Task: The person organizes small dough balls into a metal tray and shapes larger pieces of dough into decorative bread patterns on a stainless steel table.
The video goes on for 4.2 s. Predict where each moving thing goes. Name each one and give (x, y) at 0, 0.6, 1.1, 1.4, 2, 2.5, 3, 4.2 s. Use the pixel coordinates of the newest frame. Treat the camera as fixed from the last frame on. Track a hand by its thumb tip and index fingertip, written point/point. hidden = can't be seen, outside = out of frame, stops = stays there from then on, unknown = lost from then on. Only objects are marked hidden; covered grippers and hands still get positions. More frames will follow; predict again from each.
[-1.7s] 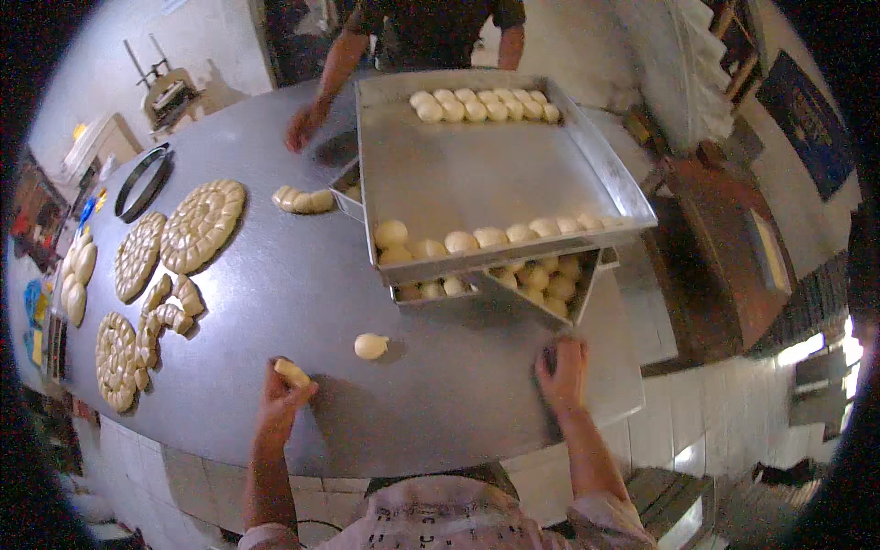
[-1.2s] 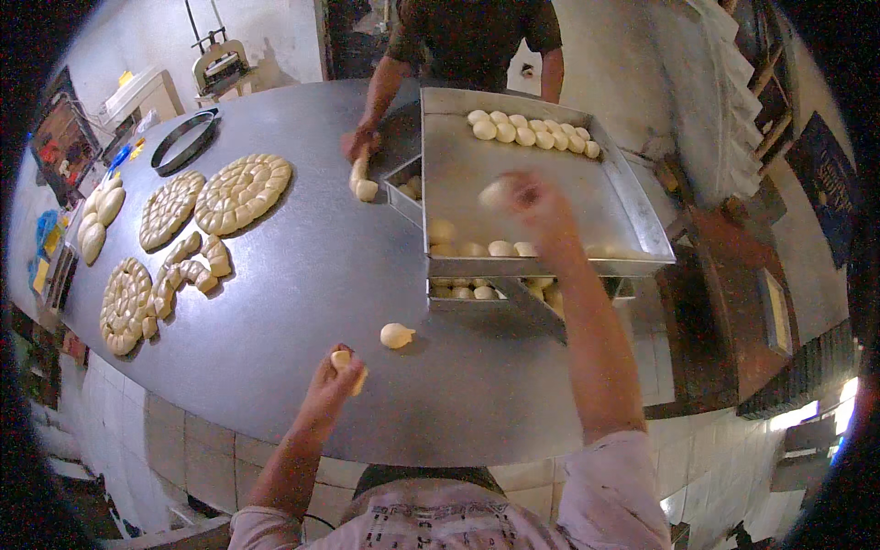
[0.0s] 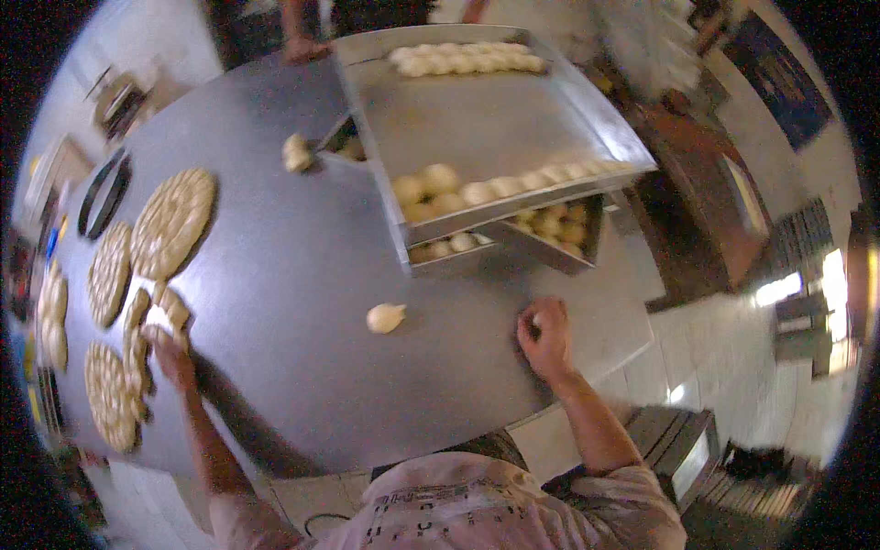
small dough ball: (533, 327) (527, 246) (509, 135) (477, 173) stops
small dough ball: (159, 320) (320, 360) (374, 360) (416, 366) hidden hidden (615, 147) (511, 166)
small dough ball: (194, 346) (287, 358) (332, 370) (367, 380) (359, 375) (386, 374) (363, 384) hidden
left hand: (174, 337)/(163, 328) (295, 371)/(285, 343) (349, 379)/(326, 358) (396, 389)/(382, 366) (388, 376)/(381, 372) (408, 369)/(396, 369) (384, 377)/(370, 377) (147, 354)/(136, 364)
right hand: (539, 307)/(555, 289) (583, 304)/(587, 292) (527, 125)/(526, 103) (488, 300)/(477, 264) (552, 327)/(561, 311) (586, 286)/(595, 273) (622, 149)/(617, 131) (578, 289)/(587, 281)

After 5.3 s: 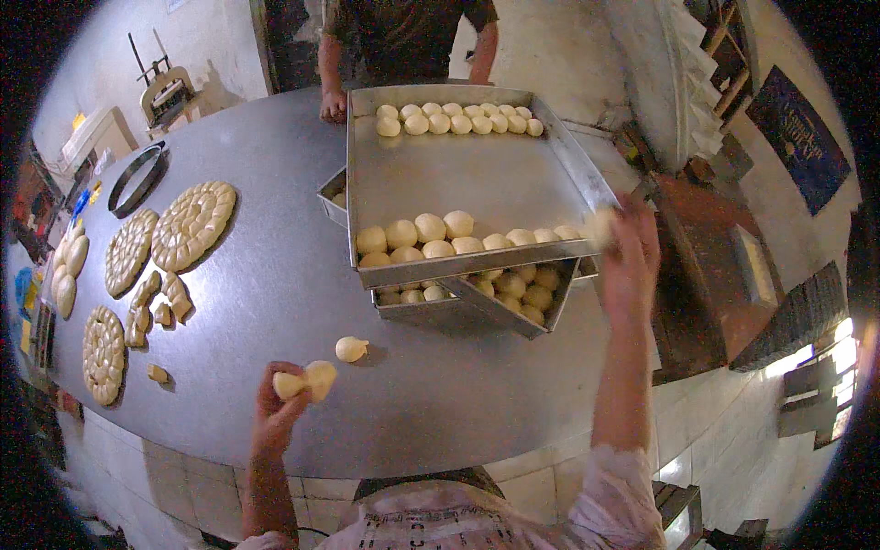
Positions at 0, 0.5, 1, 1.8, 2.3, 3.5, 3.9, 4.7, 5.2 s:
small dough ball: (600, 228) (496, 236) stops
small dough ball: (319, 379) (412, 401) hidden hidden (617, 225) (527, 245) stops
small dough ball: (287, 385) (377, 400) (296, 388) (338, 392) (315, 400) hidden hidden (552, 245) (552, 245)
small dough piece: (158, 373) (158, 373) (158, 373) (158, 373) (158, 373) (180, 368) (262, 383) (392, 411) (490, 415)
left hand: (309, 394)/(298, 375) (375, 414)/(379, 396) (322, 387)/(303, 386) (357, 391)/(339, 395) (336, 395)/(325, 397) (189, 362)/(187, 364) (281, 381)/(270, 386) (364, 422)/(377, 415) (201, 295)/(176, 297)
right hand: (616, 228)/(620, 203) (420, 409)/(413, 371) (503, 378)/(512, 367) (563, 346)/(573, 336) (631, 222)/(629, 206) (555, 380)/(566, 371) (551, 384)/(560, 378) (415, 399)/(410, 369) (525, 400)/(540, 386)

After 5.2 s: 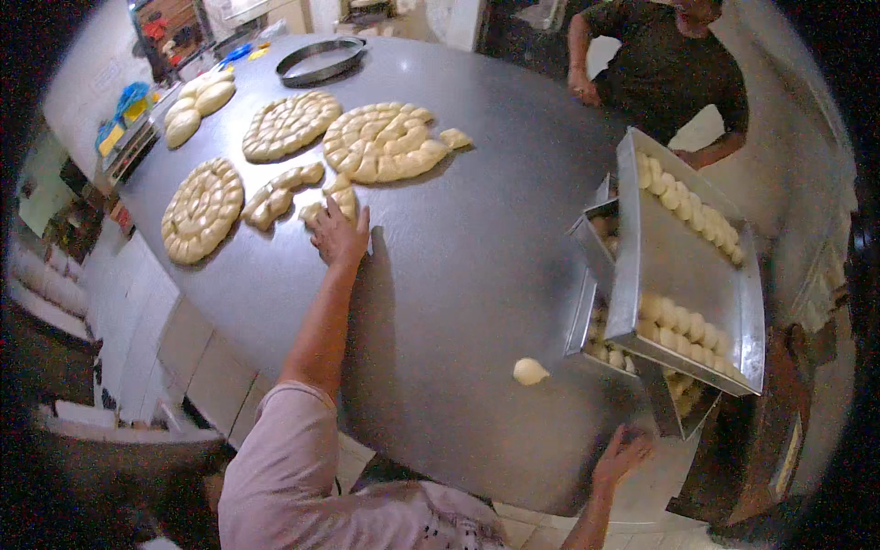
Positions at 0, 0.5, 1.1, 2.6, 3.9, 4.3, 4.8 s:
small dough piece: (602, 451) (630, 467) (643, 453) (741, 367) stops
small dough ball: (342, 201) (390, 268) (486, 392) hidden hidden hidden (738, 370)
small dough ball: (315, 214) (340, 241) (426, 349) (452, 373) (571, 457) (592, 462) (616, 467)
left hand: (361, 212)/(327, 200) (342, 244)/(340, 226) (466, 379)/(463, 361) (493, 397)/(491, 388) (531, 413)/(527, 409) (332, 221)/(317, 207) (339, 229)/(332, 220)
right hand: (619, 448)/(635, 441) (628, 449)/(642, 445) (647, 448)/(659, 440) (650, 433)/(665, 429) (583, 466)/(588, 448) (640, 452)/(658, 447) (629, 455)/(642, 451)

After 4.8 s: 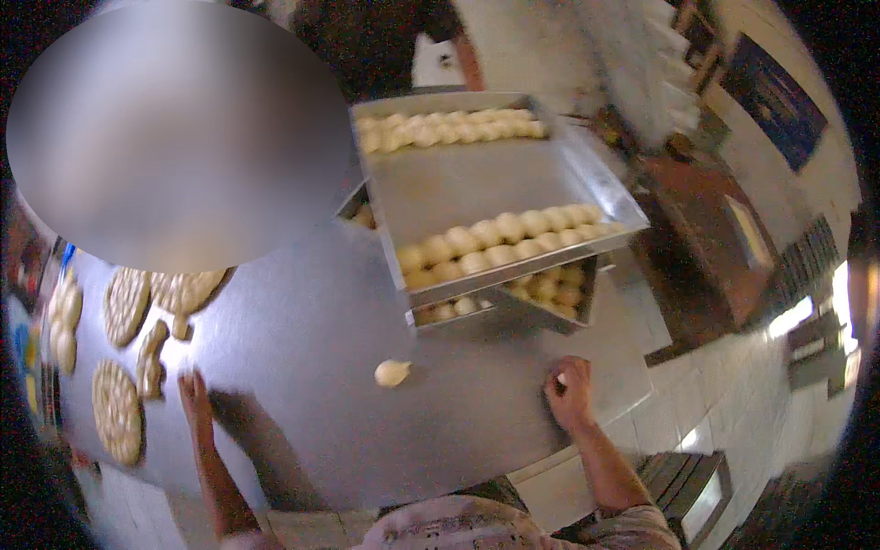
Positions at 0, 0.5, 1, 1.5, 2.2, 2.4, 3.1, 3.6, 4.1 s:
small dough ball: (561, 379) (617, 296) (669, 182) hidden hidden hidden (615, 219) stops
small dough ball: (188, 371) (354, 399) (389, 425) (469, 425) (576, 386) (592, 379) (591, 364) (592, 342) hidden
small dough ball: hidden hidden hidden hidden hidden (177, 375) (342, 435) (331, 445) (334, 432)
small dough ball: hidden hidden hidden hidden hidden hidden (336, 407) (319, 419) (322, 406)
small dough ball: hidden hidden hidden hidden (154, 351) (155, 372) (312, 413) (298, 430) (301, 420)
left hand: (195, 374)/(189, 370) (350, 399)/(335, 400) (378, 409)/(369, 410) (393, 419)/(405, 412) (169, 348)/(150, 353) (166, 369)/(149, 370) (328, 425)/(304, 409) (310, 442)/(294, 423) (314, 431)/(306, 408)
right hand: (557, 366)/(566, 354) (593, 348)/(601, 336) (682, 183)/(688, 175) (470, 424)/(459, 407) (544, 361)/(554, 354) (575, 378)/(583, 368) (598, 356)/(598, 346) (611, 330)/(605, 326) (523, 410)/(533, 403)

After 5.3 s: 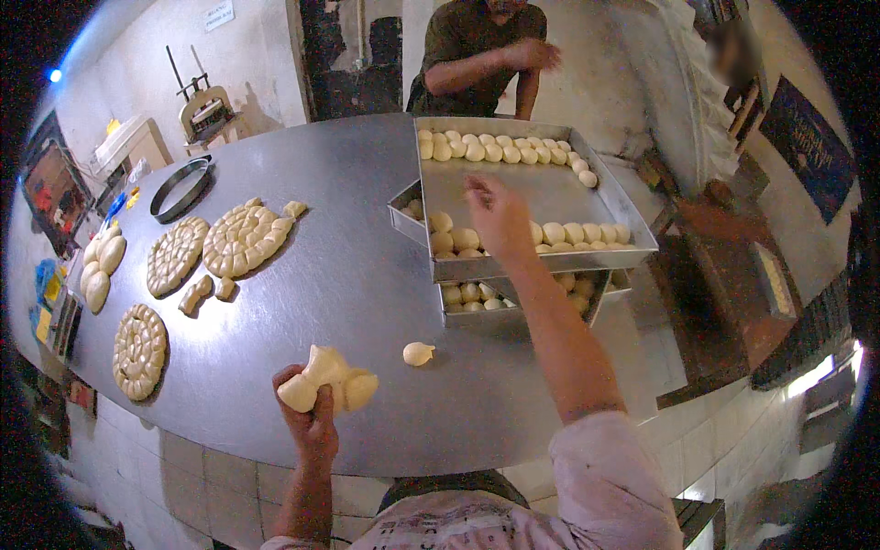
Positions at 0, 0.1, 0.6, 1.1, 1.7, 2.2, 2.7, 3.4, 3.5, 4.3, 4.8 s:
small dough ball: (359, 388) (385, 394) (577, 405) hidden hidden (601, 180) (469, 220) stops
small dough ball: (327, 366) (350, 368) (345, 365) (418, 394) (426, 388) (395, 386) (475, 417) hidden hidden (569, 167) (489, 219)
small dough ball: hidden hidden (345, 395) (417, 413) (426, 404) (384, 407) (406, 412) (433, 417) (453, 416) (419, 396) (493, 412)
small dough ball: (297, 393) (316, 393) (325, 365) (405, 389) (413, 382) (369, 390) (434, 411) (417, 397) (437, 399) (387, 389) (408, 399)
left hand: (324, 387)/(294, 367) (346, 389)/(322, 370) (337, 370)/(339, 361) (415, 393)/(415, 385) (426, 390)/(420, 375) (387, 395)/(378, 381) (437, 420)/(436, 397) (436, 411)/(423, 388) (443, 415)/(430, 392) (404, 402)/(385, 378) (417, 399)/(412, 389)
right hand: (458, 204)/(464, 190) (463, 270)/(463, 243) (577, 414)/(583, 393) (587, 347)/(596, 335) (607, 354)/(617, 347) (614, 178)/(622, 161) (479, 423)/(474, 402) (595, 340)/(603, 335) (577, 354)/(586, 348) (576, 163)/(584, 154) (498, 427)/(490, 401)

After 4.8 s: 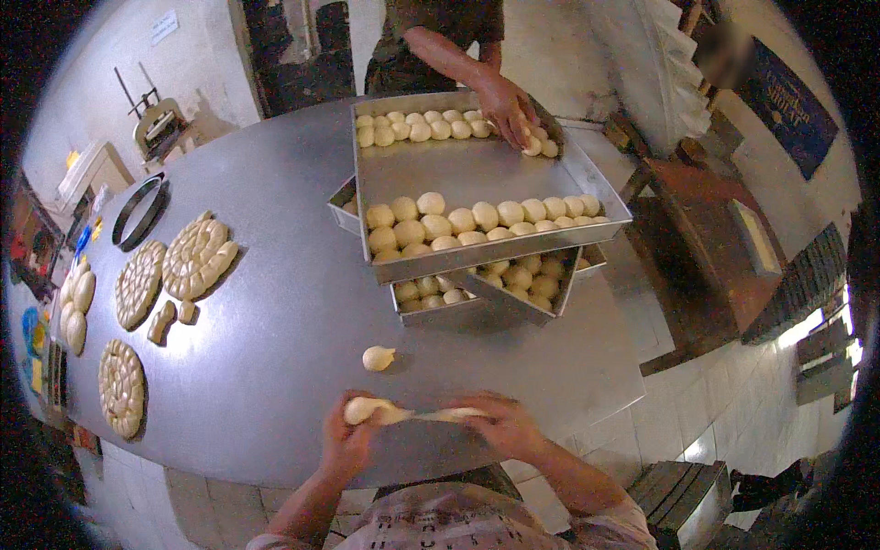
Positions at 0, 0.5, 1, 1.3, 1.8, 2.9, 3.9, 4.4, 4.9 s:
small dough ball: (458, 412) (549, 383) (564, 325) (574, 275) (584, 166) (480, 193) (480, 193) (480, 193) hidden
small dough ball: (366, 410) (345, 401) (382, 395) (370, 399) (316, 419) (575, 369) (606, 341) (469, 195) hidden
left hand: (374, 409)/(368, 399) (367, 390)/(358, 387) (407, 407)/(395, 387) (398, 401)/(387, 399) (336, 413)/(323, 413) (393, 283)/(395, 271) (461, 203)/(455, 183) (413, 186)/(405, 151) (176, 370)/(169, 374)
right hand: (466, 427)/(454, 401) (541, 371)/(551, 357) (580, 306)/(591, 298) (593, 318)/(601, 313) (596, 162)/(598, 147) (564, 369)/(576, 355) (609, 346)/(611, 328) (486, 154)/(483, 143) (445, 412)/(435, 376)

